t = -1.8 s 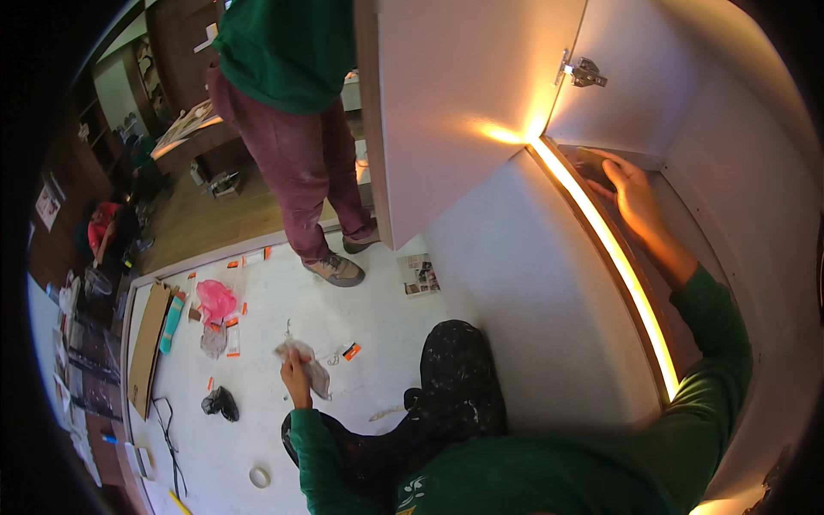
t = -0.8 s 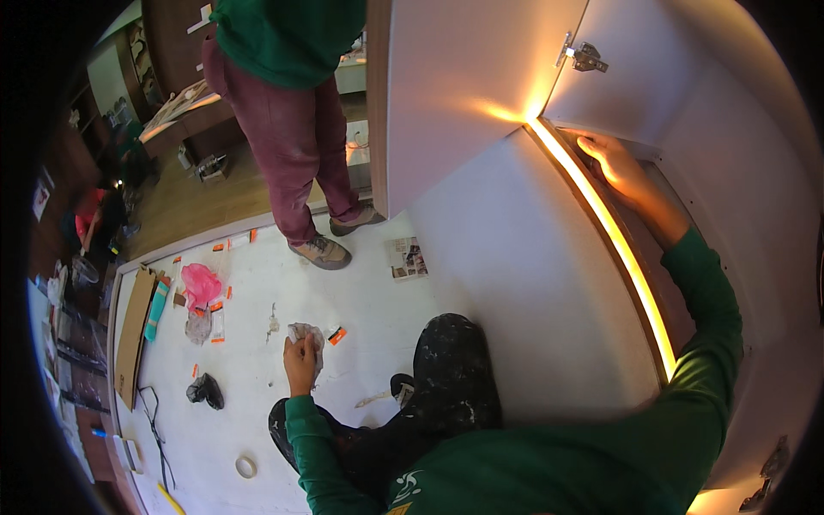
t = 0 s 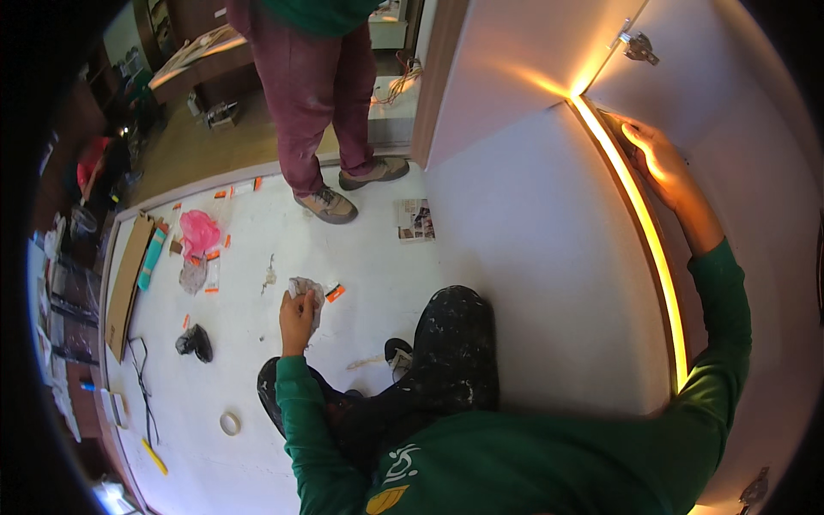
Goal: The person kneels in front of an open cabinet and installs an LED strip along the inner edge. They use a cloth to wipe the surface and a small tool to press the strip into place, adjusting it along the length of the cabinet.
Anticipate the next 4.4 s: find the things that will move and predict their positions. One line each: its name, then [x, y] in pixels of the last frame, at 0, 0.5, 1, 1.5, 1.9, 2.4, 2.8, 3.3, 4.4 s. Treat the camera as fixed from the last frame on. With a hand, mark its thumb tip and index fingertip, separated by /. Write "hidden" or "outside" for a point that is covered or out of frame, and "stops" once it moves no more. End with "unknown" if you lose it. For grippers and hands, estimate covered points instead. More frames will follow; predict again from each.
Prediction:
crumpled white cloth: [308, 299] [306, 296] [308, 295] [311, 284] [316, 282] [312, 298] [308, 299] [309, 300] [322, 284]
small flat dark scraper: [615, 125] [602, 108] [601, 105] [600, 105] [599, 105] [598, 105] [609, 122] [608, 117] [603, 91]
left hand: [311, 292]/[312, 303] [310, 291]/[312, 303] [312, 291]/[313, 303] [320, 289]/[319, 296] [322, 285]/[323, 291] [315, 288]/[315, 299] [313, 290]/[314, 302] [315, 288]/[315, 302] [332, 281]/[333, 280]
right hand: [620, 115]/[602, 112] [610, 104]/[590, 101] [612, 105]/[592, 102] [614, 104]/[601, 95] [620, 113]/[613, 105] [605, 103]/[587, 102] [618, 120]/[599, 118] [614, 117]/[595, 117] [601, 105]/[610, 118]

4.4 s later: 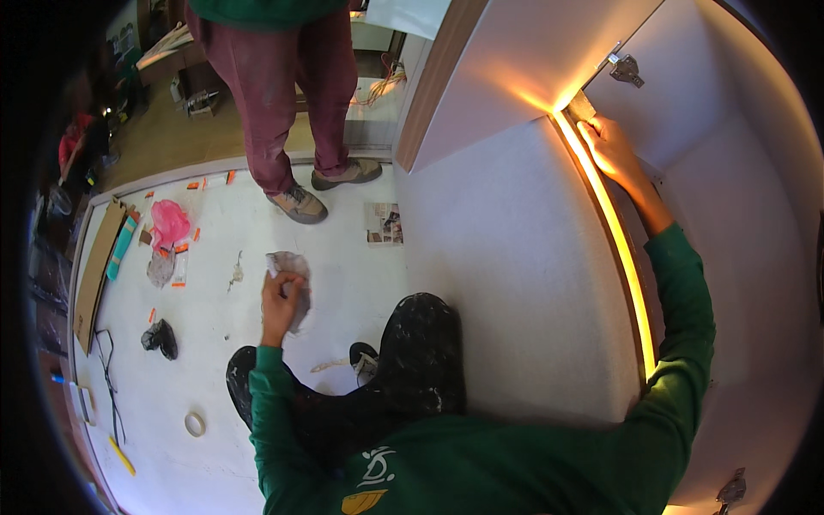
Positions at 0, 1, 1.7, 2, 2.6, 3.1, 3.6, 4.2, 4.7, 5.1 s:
crumpled white cloth: [291, 283] [587, 249] [576, 247] [575, 244] [570, 240] [567, 242] stops
small flat dark scraper: [582, 108] [579, 122] [581, 110] [580, 108] [594, 135] [610, 162] [618, 107] [596, 107] stops
left hand: [301, 280]/[301, 280] [557, 243]/[606, 212] [555, 242]/[585, 227] [554, 241]/[589, 224] [563, 236]/[582, 219] [569, 238]/[582, 217] [559, 240]/[590, 222] [562, 240]/[590, 223] [560, 241]/[591, 222] [564, 236]/[585, 199]
right hand: [579, 122]/[586, 134] [585, 138]/[576, 132] [579, 125]/[574, 141] [576, 119]/[575, 137] [586, 137]/[580, 155] [618, 158]/[605, 157] [583, 103]/[606, 118] [559, 107]/[577, 111] [562, 106]/[575, 107] [569, 113]/[572, 113]

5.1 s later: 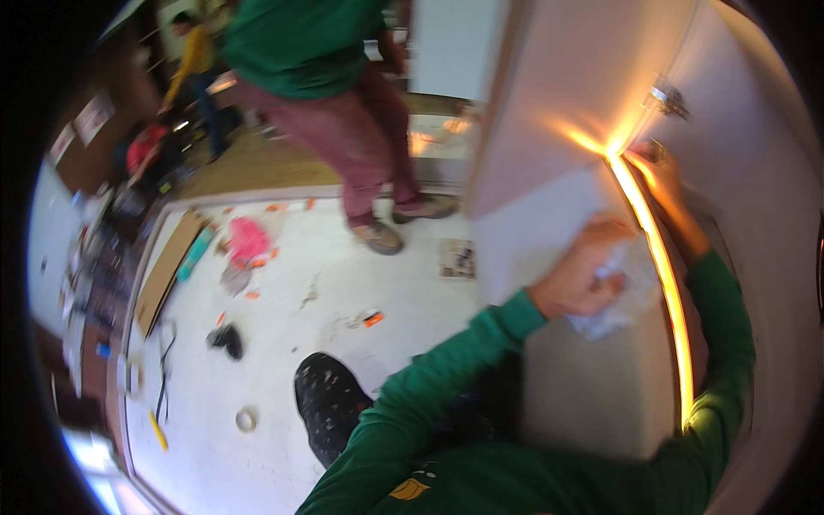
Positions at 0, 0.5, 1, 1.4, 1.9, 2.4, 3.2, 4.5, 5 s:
small flat dark scraper: [650, 151] [656, 149] [656, 152] [653, 153] [648, 151] [649, 153] [651, 171] [633, 164] [629, 162]
left hand: [618, 278]/[637, 242] [618, 282]/[630, 259] [617, 284]/[629, 258] [616, 283]/[630, 252] [614, 283]/[634, 247] [615, 283]/[633, 247] [622, 281]/[635, 261] [621, 285]/[635, 265] [623, 284]/[628, 269]
right hand: [628, 153]/[631, 153] [636, 151]/[641, 149] [638, 154]/[638, 154] [634, 158]/[630, 161] [630, 152]/[630, 155] [633, 151]/[632, 157] [644, 165]/[643, 160] [627, 165]/[617, 155] [624, 164]/[614, 155]

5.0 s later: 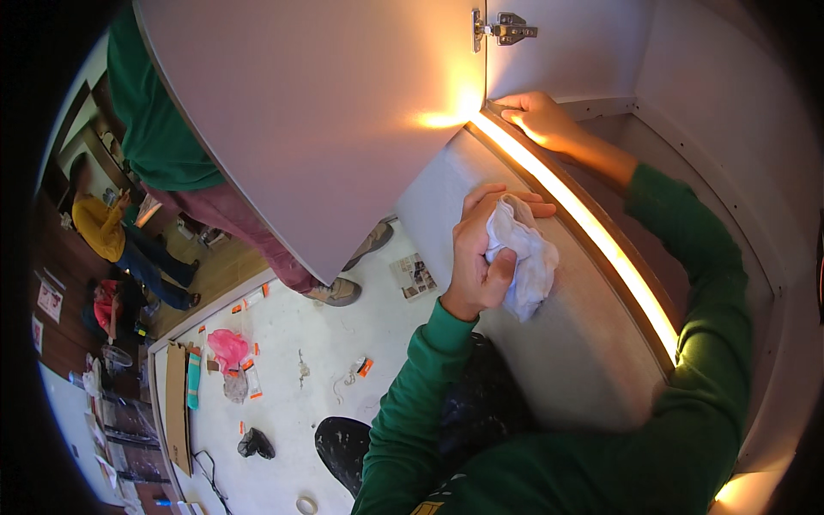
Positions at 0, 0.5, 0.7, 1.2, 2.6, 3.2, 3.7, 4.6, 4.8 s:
small flat dark scraper: [503, 109] [554, 91] [530, 99] [522, 91] [521, 92] [514, 86] [533, 82] [518, 78] [525, 82]
left hand: [522, 254]/[532, 228] [524, 250]/[534, 219] [520, 251]/[537, 217] [521, 250]/[534, 215] [523, 253]/[535, 222] [523, 251]/[537, 215] [530, 249]/[536, 208] [520, 255]/[536, 217] [519, 254]/[536, 215]
right hand: [499, 115]/[486, 111] [531, 73]/[545, 94] [510, 107]/[513, 115] [506, 100]/[512, 108] [500, 100]/[509, 111] [494, 101]/[501, 104] [513, 93]/[516, 97] [488, 93]/[491, 103] [494, 102]/[505, 106]

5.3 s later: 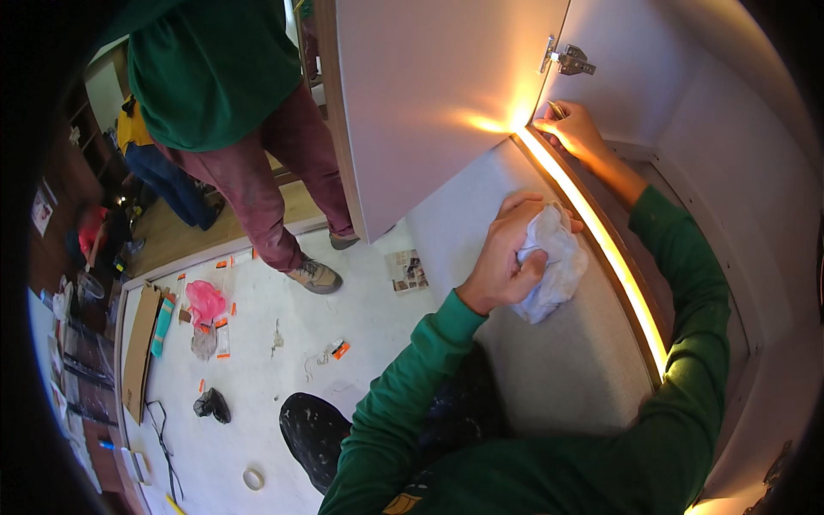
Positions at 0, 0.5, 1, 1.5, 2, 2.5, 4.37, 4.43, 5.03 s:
small flat dark scraper: [556, 111] [557, 112] [559, 115] [560, 109] [557, 111] [559, 114] [574, 120] stops
right hand: [533, 122]/[546, 123] [531, 121]/[543, 118] [536, 121]/[542, 115] [534, 122]/[540, 122] [534, 120]/[539, 119] [539, 122]/[539, 131] [557, 123]/[552, 127] stops

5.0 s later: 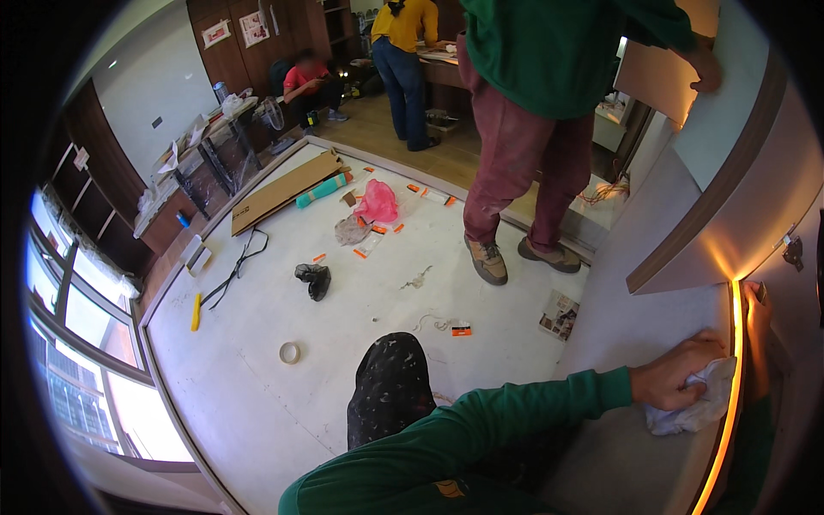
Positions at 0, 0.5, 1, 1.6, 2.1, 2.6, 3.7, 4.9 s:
left hand: [689, 397]/[719, 369] [690, 395]/[723, 367] [690, 394]/[719, 376] [702, 394]/[717, 381] [702, 392]/[710, 383] [692, 392]/[720, 369] [694, 394]/[721, 368] [693, 389]/[722, 360]

